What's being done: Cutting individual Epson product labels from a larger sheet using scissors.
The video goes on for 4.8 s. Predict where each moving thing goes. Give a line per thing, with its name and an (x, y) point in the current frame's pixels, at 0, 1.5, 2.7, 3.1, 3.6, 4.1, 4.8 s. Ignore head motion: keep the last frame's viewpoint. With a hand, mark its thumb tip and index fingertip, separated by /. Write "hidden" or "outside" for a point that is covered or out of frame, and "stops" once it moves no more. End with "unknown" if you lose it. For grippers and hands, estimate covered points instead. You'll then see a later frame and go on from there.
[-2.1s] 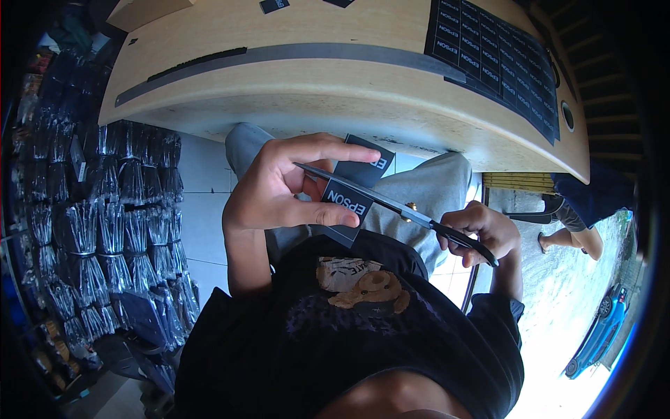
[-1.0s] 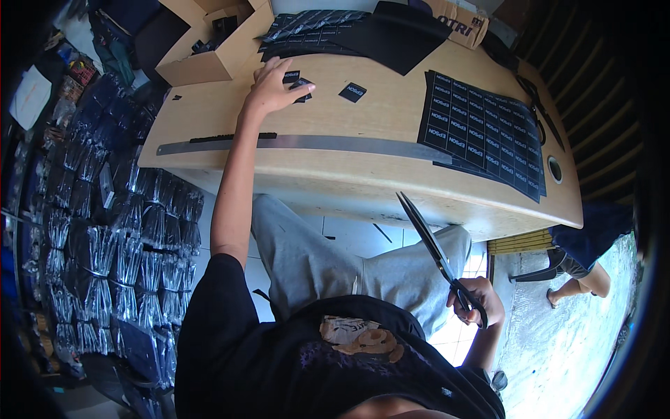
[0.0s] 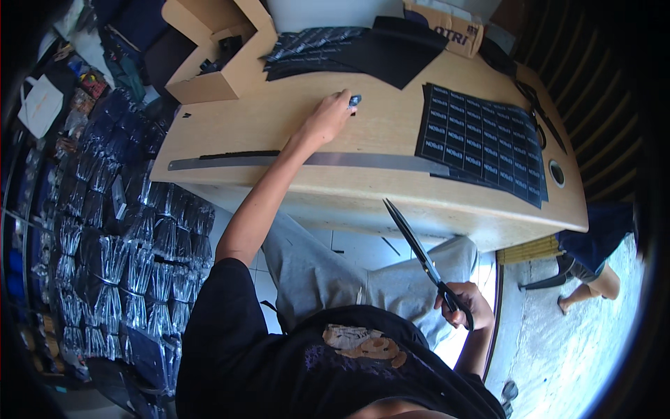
large black-handled scissors: (431, 270) (450, 266) (425, 266) (426, 272) (429, 264) (425, 268) (441, 268)
black Epson label sheet: (396, 52) (396, 53) (342, 127) (345, 128) (346, 127) (337, 56) (326, 50)
left hand: (353, 104)/(342, 101) (407, 79)/(397, 58) (297, 113)/(289, 77) (319, 63)/(304, 45) (373, 120)/(358, 89) (351, 38)/(348, 31) (453, 167)/(462, 128)
right hand: (458, 320)/(439, 307) (461, 321)/(427, 298) (433, 313)/(414, 297) (430, 319)/(415, 301) (431, 308)/(416, 297) (425, 311)/(414, 300) (443, 317)/(425, 300)

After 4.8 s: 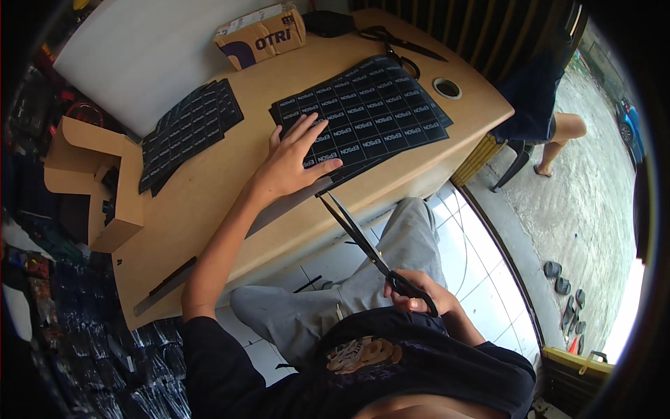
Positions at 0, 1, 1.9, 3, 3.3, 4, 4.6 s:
large black-handled scissors: (381, 262) (391, 271) (383, 265) (376, 258) (380, 264) (386, 261) (405, 240)
black Epson label sheet: (361, 113) (331, 106) (246, 211) (241, 219) (241, 219) (220, 193) (221, 208)
left hand: (335, 165)/(322, 122) (257, 124)/(242, 134) (273, 282)/(249, 234) (286, 275)/(318, 260) (260, 229)/(304, 230) (250, 185)/(245, 170) (350, 168)/(327, 128)
right hand: (408, 304)/(388, 293) (418, 315)/(395, 301) (408, 308)/(386, 292) (400, 303)/(384, 286) (403, 313)/(388, 293) (408, 307)/(393, 289) (417, 292)/(404, 272)

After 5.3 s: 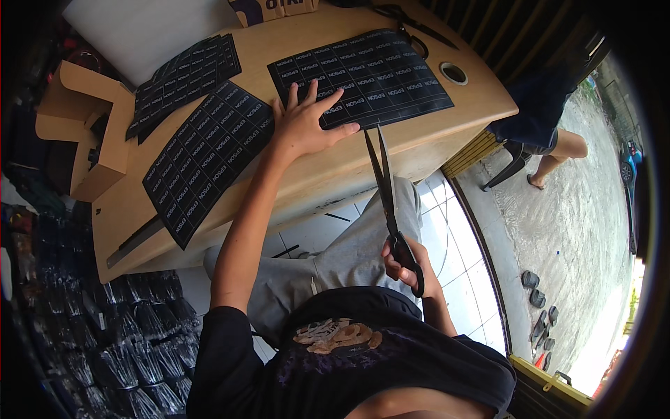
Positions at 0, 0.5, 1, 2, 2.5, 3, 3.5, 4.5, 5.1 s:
large black-handled scissors: (392, 222) (388, 227) (388, 224) (366, 225) (389, 263) (351, 271) (342, 263) (335, 257) (335, 256)
black Epson label sheet: (207, 157) (207, 157) (209, 156) (227, 168) (234, 180) (234, 192) (238, 196) stops
left hand: (354, 132)/(339, 92) (345, 102)/(337, 91) (275, 126)/(243, 108) (297, 229)/(310, 237) (282, 205)/(294, 209) (294, 214)/(299, 214) (302, 221)/(303, 220) stops
right hand: (398, 274)/(386, 254) (395, 280)/(385, 260) (396, 274)/(383, 255) (383, 278)/(370, 256) (403, 327)/(394, 290) (372, 325)/(361, 299) (362, 315)/(350, 296) (359, 306)/(344, 291) (358, 301)/(349, 294)

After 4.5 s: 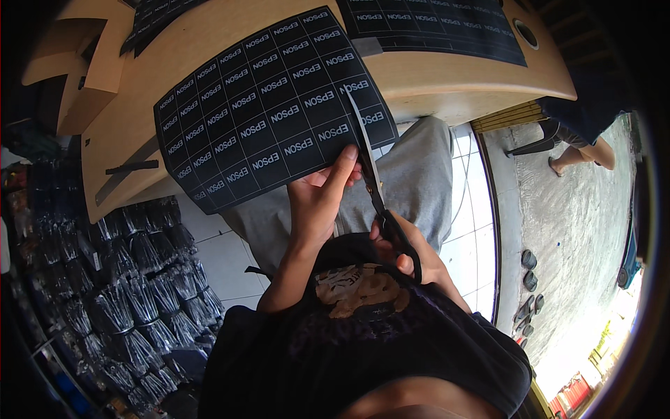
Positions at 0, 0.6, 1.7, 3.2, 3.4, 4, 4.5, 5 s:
large black-handled scissors: (376, 197) (375, 196) (368, 194) (365, 180) (365, 180) (365, 181) (367, 174) (370, 153)
black Epson label sheet: (270, 107) (268, 106) (267, 107) (271, 114) (271, 114) (271, 115) (271, 116) (277, 121)
left hand: (351, 151)/(352, 150) (350, 149)/(350, 148) (349, 149)/(350, 148) (339, 153)/(336, 145) (338, 152)/(337, 146) unknown
right hand: (403, 264)/(376, 237) (401, 257)/(381, 242) (377, 247)/(374, 245) (379, 238)/(368, 232) (378, 237)/(368, 232) (374, 230)/(367, 233) (383, 233)/(367, 231) (390, 224)/(366, 216)

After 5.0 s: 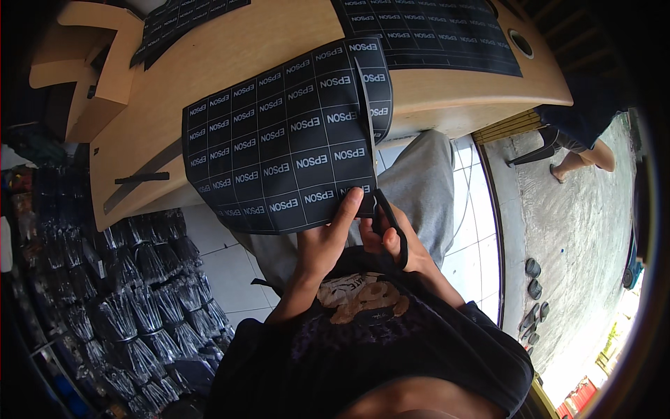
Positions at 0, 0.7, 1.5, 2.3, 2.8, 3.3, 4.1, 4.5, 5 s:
large black-handled scissors: (373, 168) (369, 159) (370, 156) (378, 140) (381, 138) (385, 139) (365, 164) stops
black Epson label sheet: (285, 138) (285, 139) (285, 143) (288, 153) (290, 148) (311, 170) (291, 178) stops
long Epson label strip: (377, 89) (376, 99) (381, 119) (390, 84) (388, 83) (378, 66) (358, 95) (352, 92) (354, 91)
left hand: (353, 191)/(352, 185) (354, 193)/(353, 185) (354, 201)/(345, 185) (359, 218)/(350, 198) (343, 312)/(350, 278) (350, 110)/(340, 9) (304, 144)/(347, 71) (301, 155)/(356, 82) (297, 155)/(349, 81)
right hand: (393, 235)/(369, 228) (381, 223)/(353, 213) (388, 220)/(351, 204) (392, 204)/(369, 199) (396, 207)/(380, 207) (415, 224)/(372, 185) (409, 247)/(385, 224) (412, 253)/(363, 212) (405, 253)/(359, 214)

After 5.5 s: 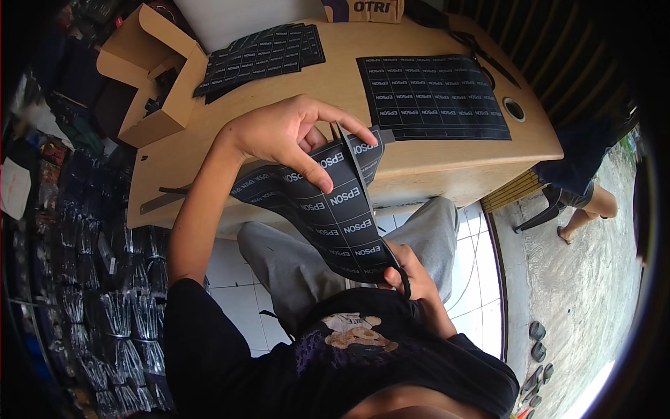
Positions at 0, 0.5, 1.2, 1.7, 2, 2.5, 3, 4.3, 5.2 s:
large black-handled scissors: (370, 209) (366, 205) (394, 219) (417, 204) (462, 146) (423, 100) (403, 111) (384, 241) (385, 245)
black Epson label sheet: (319, 206) (317, 206) (291, 119) (273, 123) stops
long Epson label strip: (370, 155) (366, 158) (302, 36) (301, 19) (328, 53) (345, 165) (328, 157) (305, 231) (315, 226)
left hand: (323, 192)/(363, 144) (322, 193)/(362, 142) (277, 59)/(303, 34) (288, 21)/(290, 2) (316, 52)/(324, 16) (331, 169)/(354, 121) (340, 191)/(330, 141) (316, 248)/(329, 189) (318, 251)/(333, 191)
right hand: (386, 274)/(363, 257) (381, 273)/(364, 262) (406, 267)/(396, 269) (423, 265)/(403, 249) (417, 220)/(424, 182) (361, 169)/(387, 150) (350, 182)/(374, 165) (449, 302)/(423, 275) (451, 305)/(425, 277)

